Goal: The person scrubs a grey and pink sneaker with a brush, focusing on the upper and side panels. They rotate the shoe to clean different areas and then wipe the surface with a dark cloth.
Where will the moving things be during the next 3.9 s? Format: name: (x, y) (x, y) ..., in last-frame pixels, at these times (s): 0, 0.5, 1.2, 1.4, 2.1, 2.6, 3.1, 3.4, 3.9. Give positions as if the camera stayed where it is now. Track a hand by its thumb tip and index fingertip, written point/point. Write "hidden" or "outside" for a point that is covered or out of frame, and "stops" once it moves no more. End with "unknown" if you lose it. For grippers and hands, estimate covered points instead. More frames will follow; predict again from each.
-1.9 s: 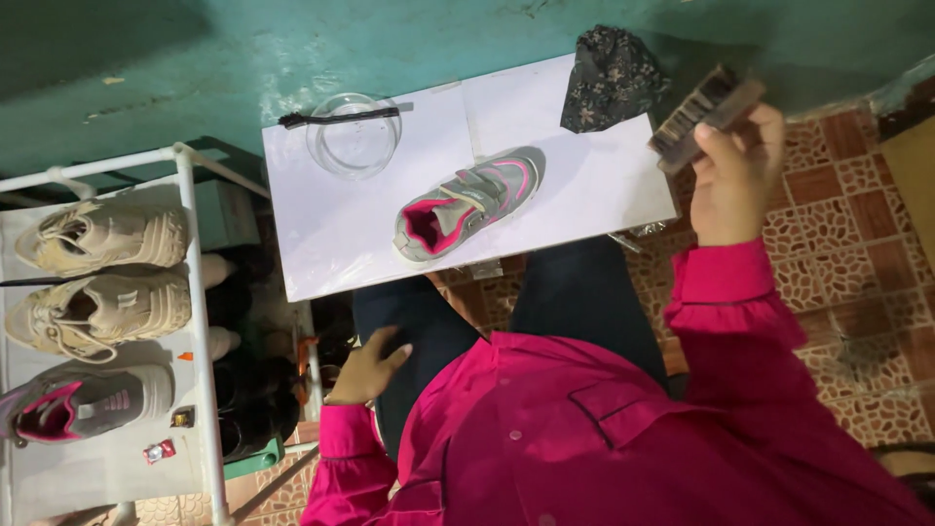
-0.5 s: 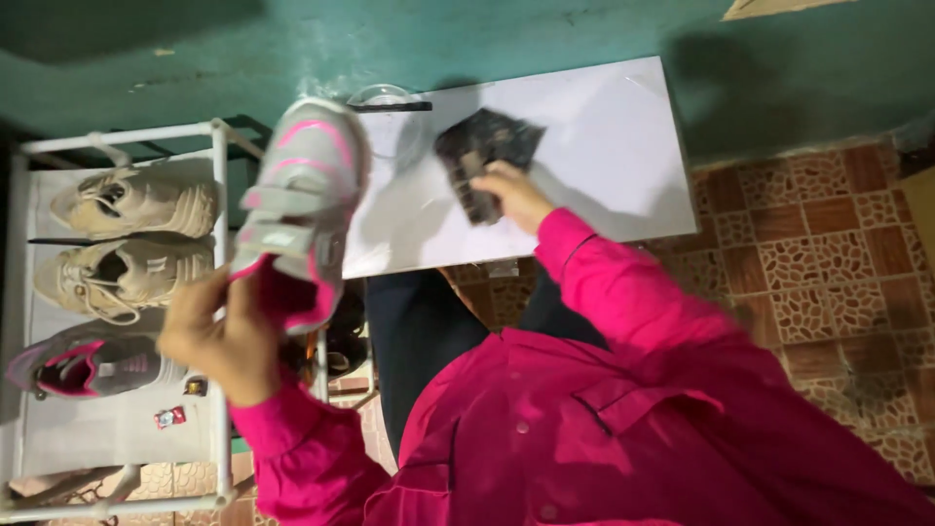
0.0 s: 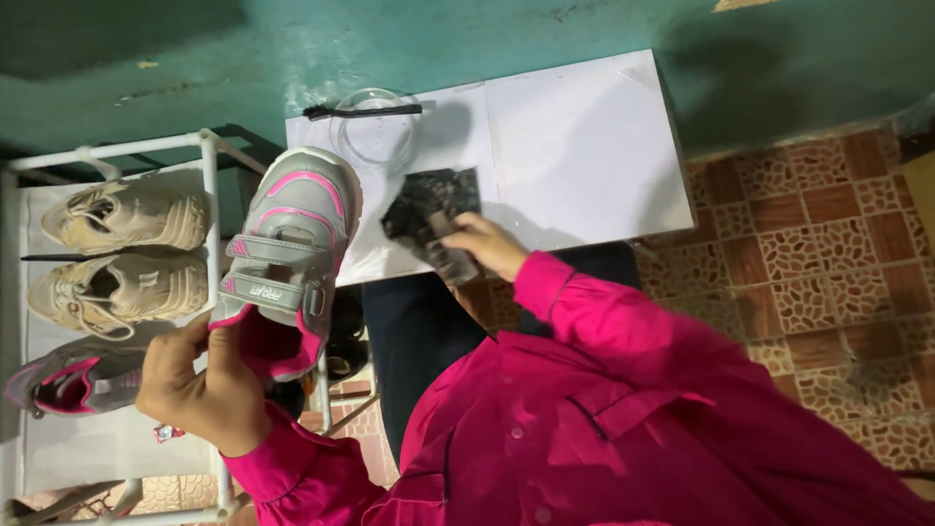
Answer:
grey and pink velcro sneaker: (286, 260) (296, 257) (385, 247) (428, 231) (487, 178) (492, 184) (508, 180) stops
wooden shoe brush: (444, 243) (649, 183) (607, 108) (638, 94) (633, 107) (634, 108) (632, 110) (631, 108) (527, 124)
dark floral cloth: (430, 205) (627, 159) (616, 94) (641, 78) stops
left hand: (225, 314)/(215, 318) (236, 306)/(222, 306) (325, 275)/(318, 269) (373, 249)/(370, 245) (438, 180)/(439, 183) (454, 187)/(455, 187) (497, 192)/(482, 160) (520, 204)/(495, 168) (513, 197)/(494, 166)
right hand: (445, 240)/(443, 231) (660, 170)/(660, 168) (613, 100)/(623, 109) (643, 77)/(650, 88) (642, 90)/(650, 96) (642, 95)/(651, 99) (638, 101)/(650, 103) (637, 100)/(649, 99) (523, 131)/(502, 116)

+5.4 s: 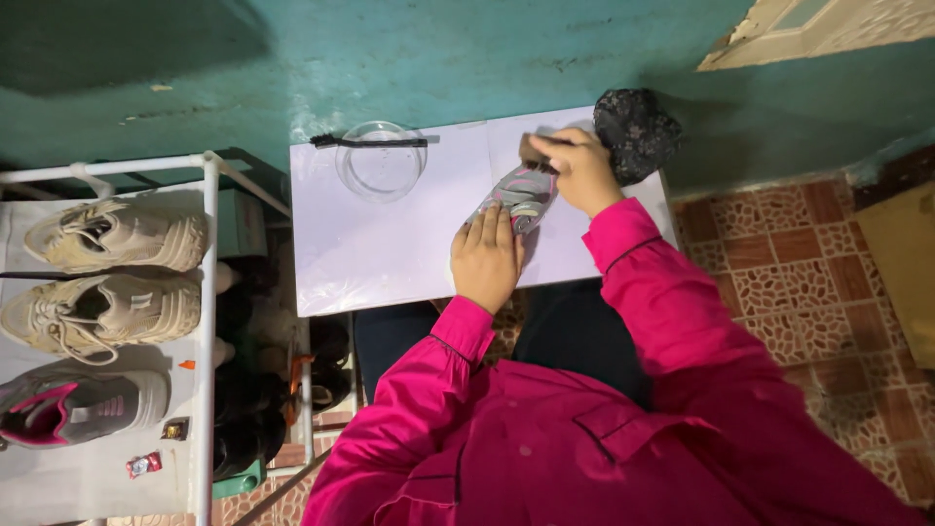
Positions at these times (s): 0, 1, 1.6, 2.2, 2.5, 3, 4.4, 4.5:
grey and pink velcro sneaker: (513, 209) (514, 206) (521, 219) stops
wooden shoe brush: (544, 150) (535, 153) (550, 147) (541, 160) (542, 161) (523, 184) (528, 179) (528, 178)
left hand: (520, 233)/(506, 209) (518, 233)/(505, 209) (534, 249)/(531, 225) (535, 257)/(540, 233) (538, 258)/(542, 234) (536, 260)/(542, 236) (544, 269)/(549, 244) (547, 268)/(551, 244)
right hand: (553, 158)/(530, 138) (546, 158)/(523, 147) (560, 156)/(534, 131) (539, 164)/(525, 154) (536, 161)/(526, 156) (510, 195)/(502, 192) (522, 187)/(518, 183) (522, 186)/(513, 176)

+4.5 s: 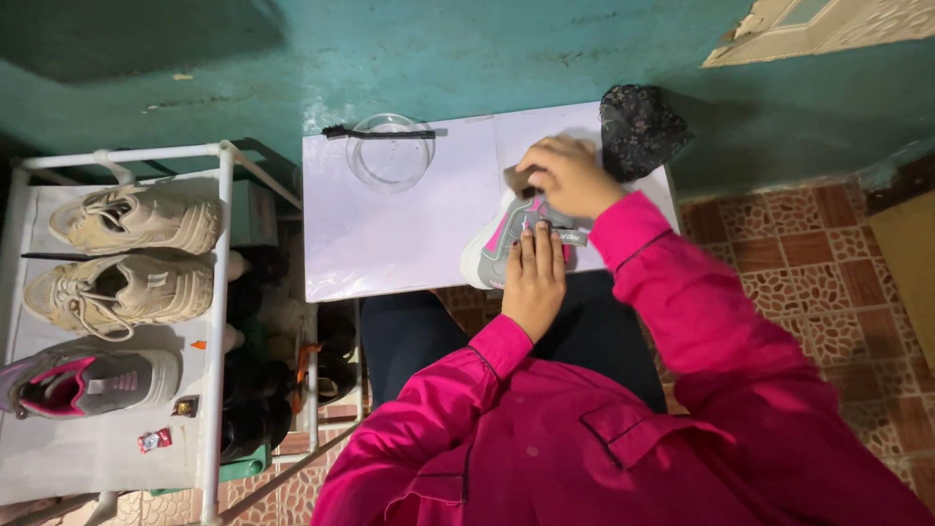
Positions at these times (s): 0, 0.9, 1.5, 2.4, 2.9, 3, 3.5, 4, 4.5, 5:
grey and pink velcro sneaker: (526, 216) (520, 224) (507, 240) (516, 228) (526, 221) (518, 227) (521, 222) stops
wooden shoe brush: (535, 171) (538, 178) (521, 192) (523, 183) (503, 219) (526, 185) (530, 180) (554, 156) (555, 157) (538, 170)
right hand: (529, 178)/(520, 169) (512, 203)/(504, 183) (497, 221)/(487, 196) (513, 200)/(494, 194) (497, 237)/(482, 234) (513, 203)/(504, 202) (518, 199)/(507, 193) (544, 165)/(540, 152) (555, 173)/(525, 151) (540, 186)/(510, 168)

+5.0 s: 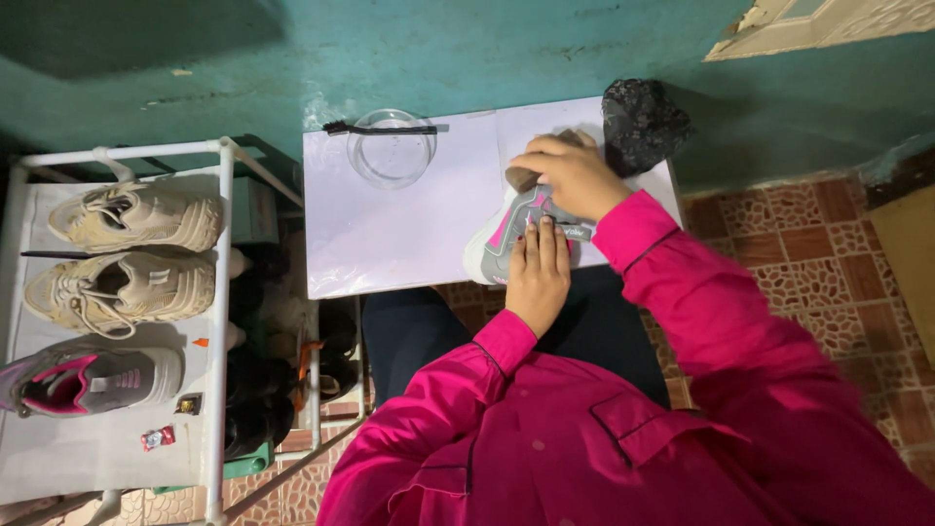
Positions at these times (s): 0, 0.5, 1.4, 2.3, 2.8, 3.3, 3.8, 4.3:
grey and pink velcro sneaker: (529, 212) (529, 211) (519, 222) (512, 232) (526, 211) stops
wooden shoe brush: (541, 165) (544, 157) (523, 179) (505, 190) (539, 156) (561, 150) (563, 162) (561, 163)
right hand: (542, 181)/(512, 163) (544, 172)/(511, 151) (525, 202)/(491, 202) (511, 204)/(474, 197) (544, 168)/(511, 154) (564, 161)/(533, 142) (538, 181)/(537, 155) (537, 180)/(536, 158)

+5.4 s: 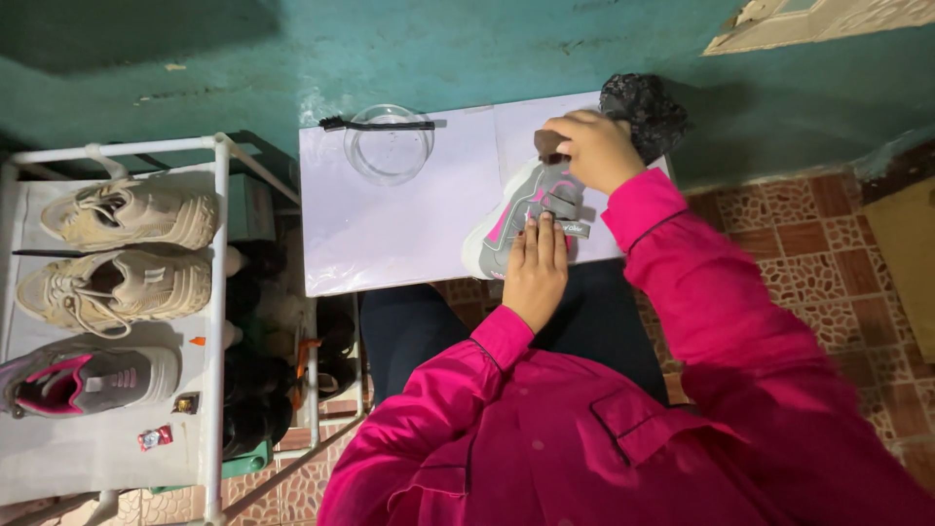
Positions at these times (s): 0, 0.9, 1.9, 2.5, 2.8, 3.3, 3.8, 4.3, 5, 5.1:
grey and pink velcro sneaker: (529, 206) (521, 213) (507, 229) (516, 219) (524, 209) stops
wooden shoe brush: (564, 140) (526, 171) (504, 190) (487, 206) (483, 214) (569, 136) (544, 165) (564, 139) (555, 159) (581, 136)
left hand: (552, 247)/(557, 224) (552, 245)/(556, 224) (554, 244)/(556, 229) (551, 251)/(551, 246) (548, 255)/(553, 250) (551, 242)/(555, 222) stops
right hand: (561, 149)/(539, 125) (514, 189)/(496, 185) (492, 209)/(480, 211) (478, 221)/(468, 224) (483, 233)/(463, 237) (569, 137)/(561, 128) (543, 173)/(534, 168) (557, 146)/(553, 136) (545, 167)/(542, 160) (568, 140)/(568, 131)

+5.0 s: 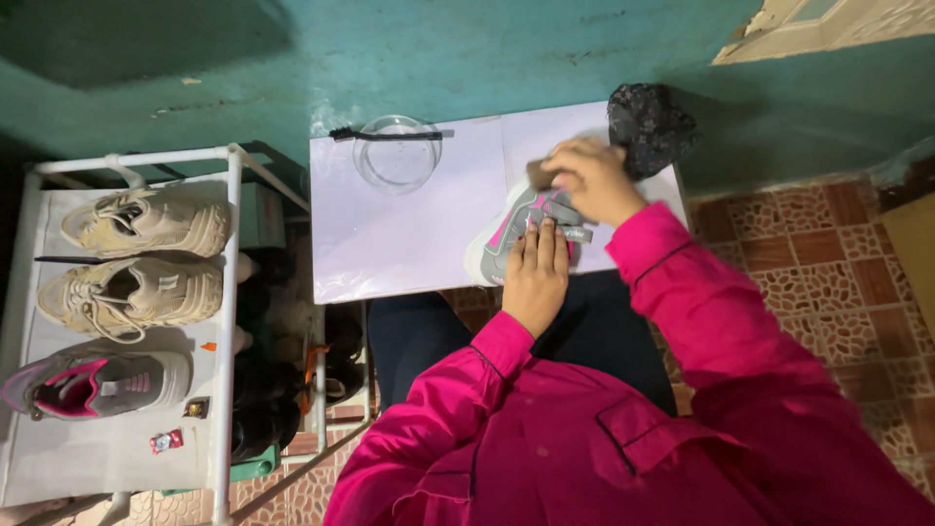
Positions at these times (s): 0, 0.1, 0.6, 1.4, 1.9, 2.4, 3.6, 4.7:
grey and pink velcro sneaker: (532, 213) (532, 213) (531, 213) (529, 211) (529, 213) (531, 214) (530, 220) (523, 231)
wooden shoe brush: (561, 169) (587, 147) (573, 167) (576, 177) (584, 164) (573, 157) (556, 171) (536, 183)
right hand: (551, 178)/(548, 170) (575, 151)/(575, 143) (566, 174)/(562, 165) (566, 185)/(563, 176) (585, 179)/(575, 162) (575, 164)/(561, 156) (530, 185)/(532, 160) (510, 201)/(509, 187)

